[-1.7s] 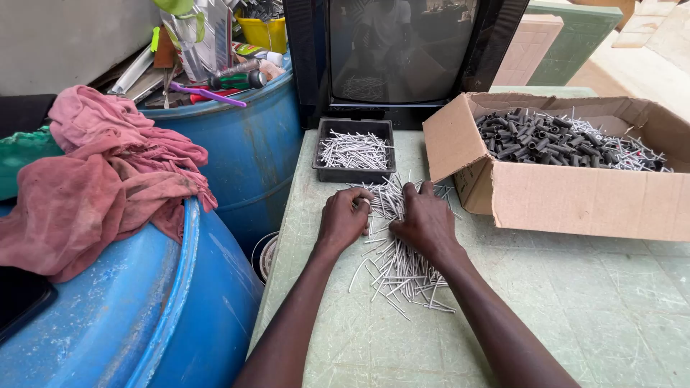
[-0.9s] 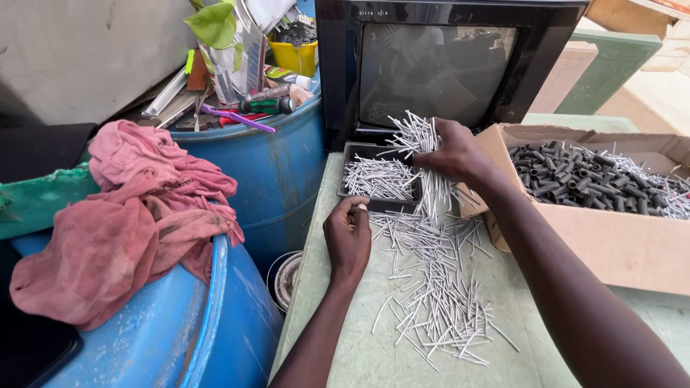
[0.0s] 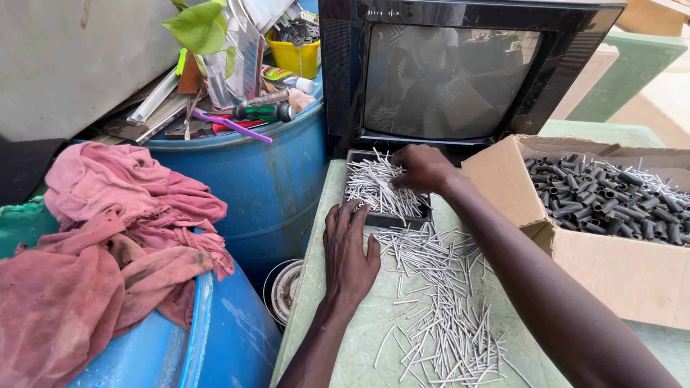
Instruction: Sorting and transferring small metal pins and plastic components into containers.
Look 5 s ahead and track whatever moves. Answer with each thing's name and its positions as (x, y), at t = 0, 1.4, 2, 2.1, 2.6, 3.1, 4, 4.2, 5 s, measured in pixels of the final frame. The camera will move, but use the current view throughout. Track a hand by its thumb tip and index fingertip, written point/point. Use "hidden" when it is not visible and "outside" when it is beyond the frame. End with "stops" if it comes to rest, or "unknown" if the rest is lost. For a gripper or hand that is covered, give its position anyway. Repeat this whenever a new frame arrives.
bunch of white metal pins: hidden (426, 280) (426, 280) (426, 280) (434, 287) (424, 287) (443, 287) (443, 289) (432, 292)
left hand: (372, 242)/(370, 211) (375, 237)/(370, 204) (365, 229)/(371, 233) (378, 248)/(385, 242) (375, 265)/(392, 246) (385, 262)/(400, 248) (420, 303)/(431, 270) (419, 288)/(430, 260) (384, 263)/(401, 258)
right hand: (389, 182)/(391, 166) (432, 196)/(435, 193) (446, 260)/(424, 244) (434, 261)/(403, 240) (470, 285)/(474, 253) (430, 291)/(430, 250) (447, 315)/(459, 286) (455, 315)/(465, 278) (439, 317)/(408, 267)

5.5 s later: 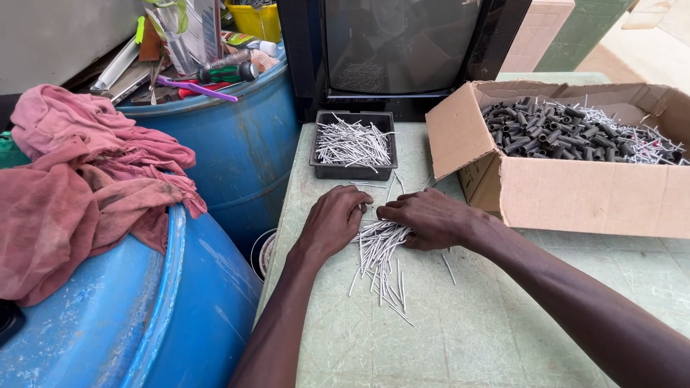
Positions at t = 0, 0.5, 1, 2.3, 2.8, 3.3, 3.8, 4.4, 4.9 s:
black plastic tray: (354, 144) (354, 144) (354, 144) (363, 172) (364, 171) (360, 171) (357, 171) (359, 171) (363, 172)
bunch of white metal pins: (390, 230) (402, 187) (403, 120) (362, 156) (359, 163) hidden hidden hidden hidden
bunch of white metal pins: hidden hidden hidden (398, 236) (398, 236) (398, 236) (398, 236) (390, 239) (421, 234)
left hand: (357, 208)/(371, 208) (346, 191)/(362, 177) (341, 190)/(346, 166) (337, 192)/(345, 180) (343, 189)/(343, 176) (331, 190)/(334, 157) (337, 186)/(344, 173) (335, 186)/(346, 171) (343, 187)/(350, 173)
right hand: (408, 241)/(390, 223) (416, 202)/(400, 179) (398, 137)/(395, 131) (380, 149)/(375, 153) (374, 146)/(375, 144) (352, 163)/(354, 164) (377, 191)/(375, 198) (390, 270)/(381, 234) (510, 180)/(500, 150)

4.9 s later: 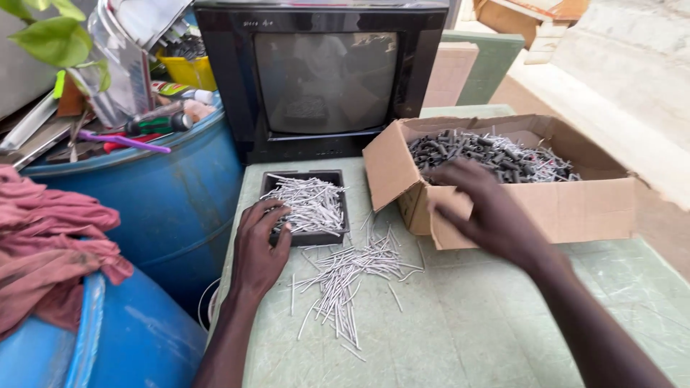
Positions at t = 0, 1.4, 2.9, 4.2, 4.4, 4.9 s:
bunch of white metal pins: (361, 262) (357, 262) (361, 258) (354, 247) (354, 246) (373, 241)
left hand: (285, 224)/(291, 209) (328, 244)/(325, 251) (333, 278)/(328, 250) (266, 210)/(279, 207) (258, 210)/(270, 207) (246, 211)/(256, 203)
right hand: (432, 204)/(420, 178) (380, 289)/(374, 229) (376, 282)/(389, 263) (344, 265)/(356, 238) (352, 262)/(356, 241) (368, 238)/(366, 227)

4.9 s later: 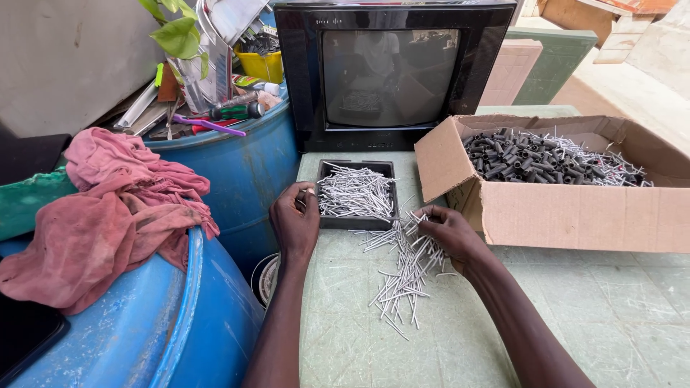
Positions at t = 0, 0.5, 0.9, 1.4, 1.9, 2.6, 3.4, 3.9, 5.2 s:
bunch of white metal pins: (423, 232) (427, 224) (404, 188) (356, 181) (360, 191) hidden hidden hidden hidden
bunch of white metal pins: (401, 278) (401, 278) (401, 278) (401, 278) (401, 278) (401, 278) (408, 265) stops
left hand: (306, 194)/(315, 187) (305, 192)/(314, 185) (310, 194)/(315, 187) (328, 199)/(330, 182) (346, 207)/(344, 189) (341, 215)/(342, 211) (365, 252)/(364, 243) (372, 257)/(371, 254) (386, 263)/(386, 247)
right hand: (417, 230)/(415, 219) (414, 218)/(416, 210) (395, 180)/(398, 172) (358, 177)/(356, 170) (419, 223)/(407, 208) (421, 229)/(396, 217) (437, 252)/(420, 230) (406, 278)/(411, 234) (424, 276)/(430, 255)

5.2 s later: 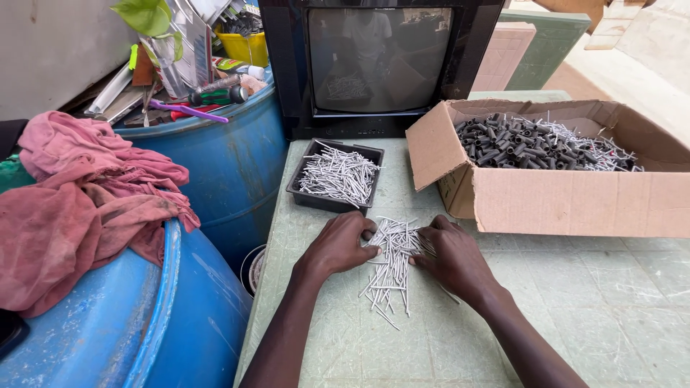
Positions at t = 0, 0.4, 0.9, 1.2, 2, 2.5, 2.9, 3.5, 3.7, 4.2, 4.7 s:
bunch of white metal pins: (395, 248) (394, 240) (403, 233) (403, 228) (415, 191) (360, 127) (347, 162) (344, 177) hidden hidden hidden
bunch of white metal pins: hidden hidden hidden hidden (399, 268) (399, 268) (399, 268) (399, 268) (399, 268) (401, 262) (389, 235)
left hand: (374, 250)/(375, 234) (385, 251)/(385, 237) (407, 249)/(404, 236) (409, 242)/(411, 225) (326, 188)/(330, 185) (341, 198)/(340, 203) (341, 198)/(340, 208) (322, 181)/(327, 183) (343, 193)/(343, 194) (357, 199)/(357, 201) (374, 223)/(383, 209)
right hand: (414, 263)/(419, 241) (406, 253)/(417, 248) (406, 214)/(407, 229) (389, 210)/(407, 226) (407, 185)/(408, 208) (352, 128)/(364, 132) (335, 158)/(342, 150) (378, 155)/(366, 153) (385, 263)/(374, 226) (394, 247)/(388, 242) (395, 258)/(387, 243)

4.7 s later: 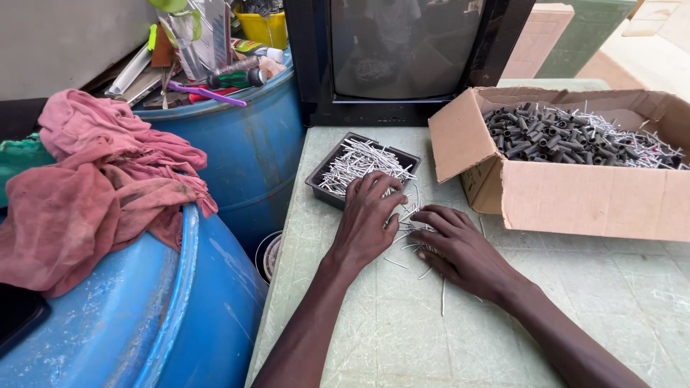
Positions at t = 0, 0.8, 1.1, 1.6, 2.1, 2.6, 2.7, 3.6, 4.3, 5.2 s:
bunch of white metal pins: (411, 232) (417, 233) (436, 240) (428, 239) (429, 241) (429, 237) (427, 233) (434, 216) (374, 94) (353, 170)
left hand: (395, 219)/(405, 205) (396, 211)/(407, 219) (405, 277)/(414, 221) (416, 251)/(415, 240) (423, 250)/(422, 236) (421, 249)/(423, 238) (422, 247)/(424, 238) (435, 227)/(434, 214) (313, 169)/(314, 158) (336, 172)/(327, 145)
right hand: (417, 256)/(409, 240) (411, 228)/(401, 210) (475, 270)/(466, 240) (448, 263)/(457, 266) (449, 252)/(439, 238) (448, 248)/(440, 235) (444, 244)/(437, 232) (414, 195)/(408, 222) (377, 73)/(371, 102) (341, 155)/(333, 138)

